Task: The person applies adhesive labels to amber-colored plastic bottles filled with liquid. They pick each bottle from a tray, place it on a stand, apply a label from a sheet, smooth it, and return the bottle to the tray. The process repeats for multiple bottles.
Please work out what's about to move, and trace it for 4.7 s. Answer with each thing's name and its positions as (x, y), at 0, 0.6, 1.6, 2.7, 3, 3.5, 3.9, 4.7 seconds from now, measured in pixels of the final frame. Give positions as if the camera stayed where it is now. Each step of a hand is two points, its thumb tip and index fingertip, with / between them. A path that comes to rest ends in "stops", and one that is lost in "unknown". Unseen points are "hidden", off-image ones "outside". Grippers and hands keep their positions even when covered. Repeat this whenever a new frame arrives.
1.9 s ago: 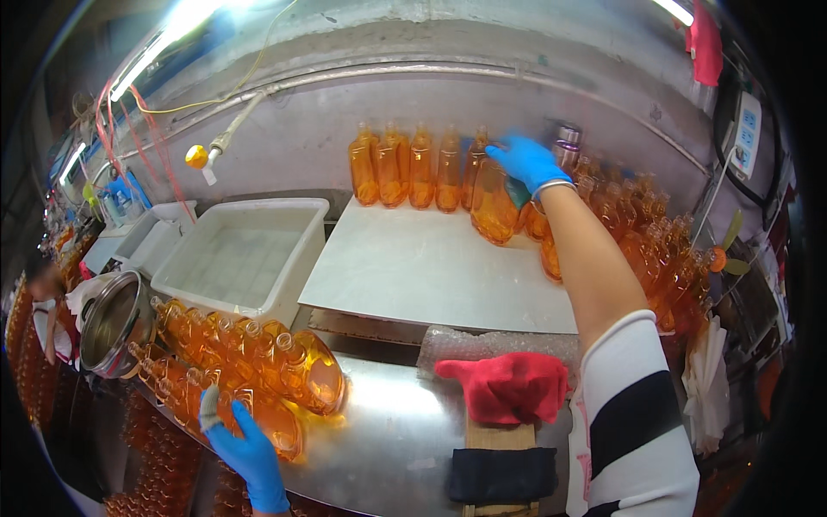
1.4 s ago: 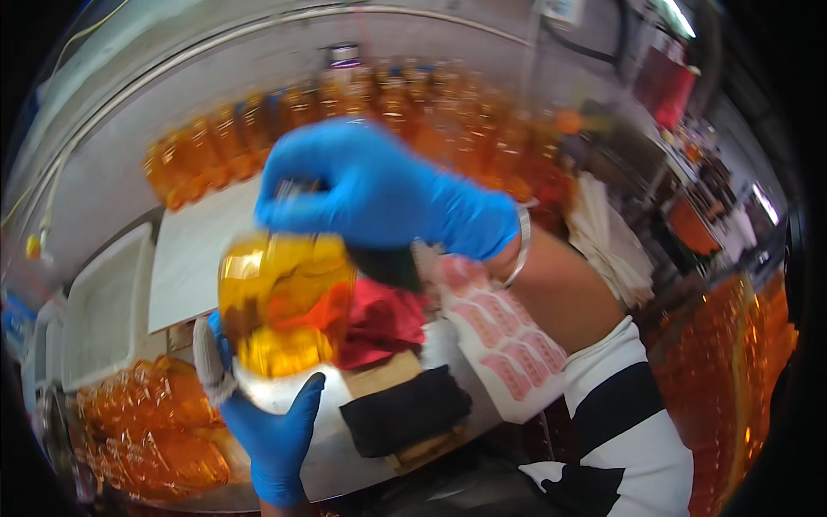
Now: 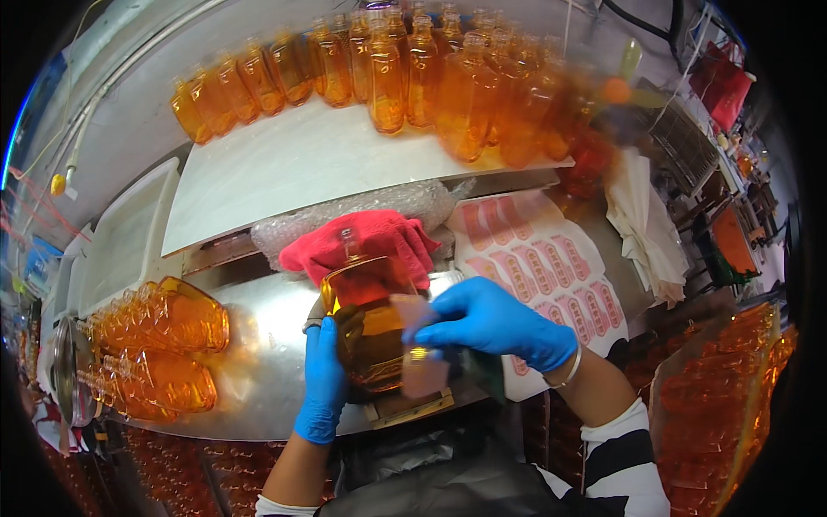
amber bottle: (371, 319) (369, 323) (372, 323) (373, 321) (373, 321) (373, 321) (375, 330) (340, 343)
dark green scraper: (486, 372) (445, 382) (432, 390) (441, 388) (433, 395) (471, 332) (364, 290) (529, 195)
pink label with gold lettering: (419, 346) (377, 320) (378, 318) (381, 318) (380, 321) (378, 315) (387, 334) (295, 325)
left hand: (340, 325)/(329, 299) (365, 309)/(339, 286) (359, 289)/(345, 283) (356, 297)/(345, 286) (357, 298)/(346, 288) (380, 343)/(338, 304) (387, 362)/(341, 321) (311, 290)/(320, 281)
right hand: (426, 331)/(421, 330) (399, 325)/(435, 319) (401, 335)/(429, 344) (404, 343)/(433, 342) (395, 354)/(433, 343) (470, 284)/(454, 308) (363, 292)/(360, 279) (508, 123)/(513, 113)

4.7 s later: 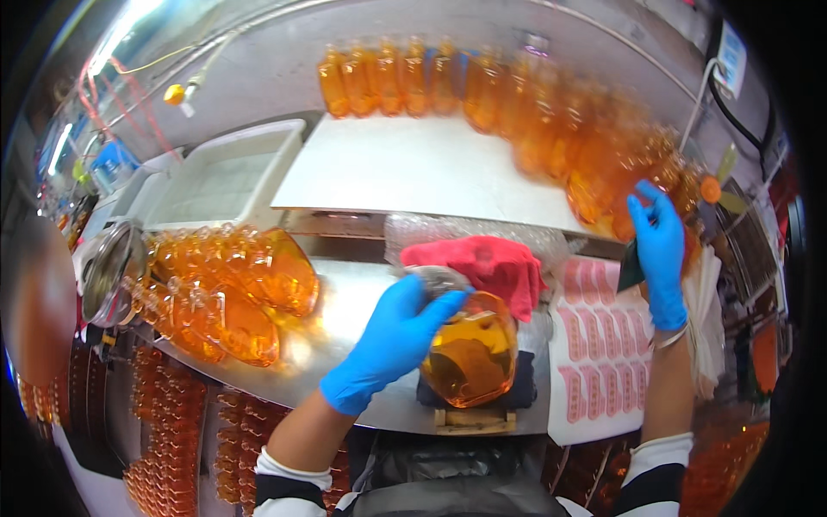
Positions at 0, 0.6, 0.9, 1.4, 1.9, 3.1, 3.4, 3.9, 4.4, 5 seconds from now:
amber bottle: (468, 345) (330, 282) (339, 276) (331, 259) stops
amber bottle: (601, 181) (596, 175) (613, 202) (474, 365) (461, 339) (474, 337) stops
dark green scraper: (632, 266) (628, 164) (658, 232) (533, 320) (600, 340) (525, 379) (525, 389) (497, 409) (501, 410) (570, 350)
pink label with gold lettering: (398, 316) (335, 283) (343, 278) hidden hidden (340, 259) stops
pink label with gold lettering: hidden hidden hidden hidden hidden (488, 350) (481, 341) stops
left hand: (454, 291)/(458, 285) (300, 218)/(308, 227) (310, 211)/(320, 221) (329, 233)/(311, 210) (450, 334)/(436, 313) (474, 352)/(445, 310) (472, 331)/(454, 304) (475, 300)/(456, 287) (476, 304)/(457, 289) (460, 350)/(444, 320)
right hand: (634, 201)/(637, 193) (603, 115)/(615, 121) (641, 156)/(645, 159) (469, 301)/(469, 299) (591, 289)/(591, 293) (487, 339)/(489, 325) (505, 329)/(532, 332) (489, 357)/(514, 368) (490, 359)/(513, 369) (592, 324)/(573, 333)

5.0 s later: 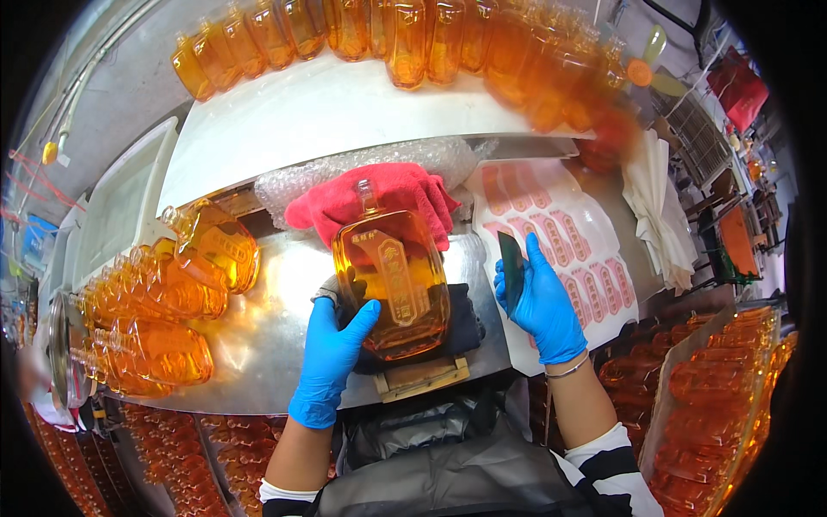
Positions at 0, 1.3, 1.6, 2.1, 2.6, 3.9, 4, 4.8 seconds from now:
dark green scraper: (512, 270) (486, 294) (388, 254) (479, 295) (417, 188) (453, 345) (454, 346) (374, 217)
pink label with gold lettering: (395, 279) (393, 278) (403, 294) (399, 278) hidden (395, 273) stops
left hand: (376, 304)/(353, 273) (399, 313)/(351, 269) (408, 320)/(350, 273) (319, 202)/(377, 223) (372, 166)/(404, 192) (367, 245)/(350, 238) (366, 245)/(350, 238) (399, 312)/(346, 268)
right hand: (531, 235)/(510, 250) (486, 250)/(464, 272) (384, 237)/(390, 228) (485, 308)/(479, 287) (417, 198)/(416, 173) (411, 303)/(454, 295) (411, 303)/(454, 295) (373, 230)/(374, 214)

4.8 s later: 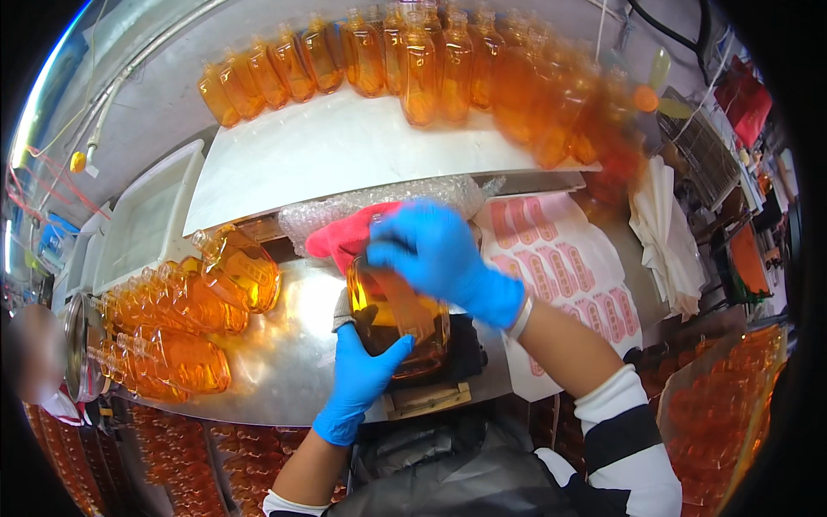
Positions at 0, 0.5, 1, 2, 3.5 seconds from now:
amber bottle: (399, 314) (401, 325) (250, 374) hidden hidden
amber bottle: (417, 80) hidden hidden (423, 96) (381, 303)
dark green scraper: (385, 252) (516, 333) (524, 247) hidden (588, 263)
left hand: (407, 337)/(360, 295) (376, 240)/(393, 244) (220, 357)/(211, 343) (198, 382)/(178, 367) (360, 303)/(339, 278)
right hand: (384, 263)/(385, 249) (522, 330)/(521, 318) (543, 230)/(520, 218) (389, 37)/(404, 38) (580, 245)/(596, 241)

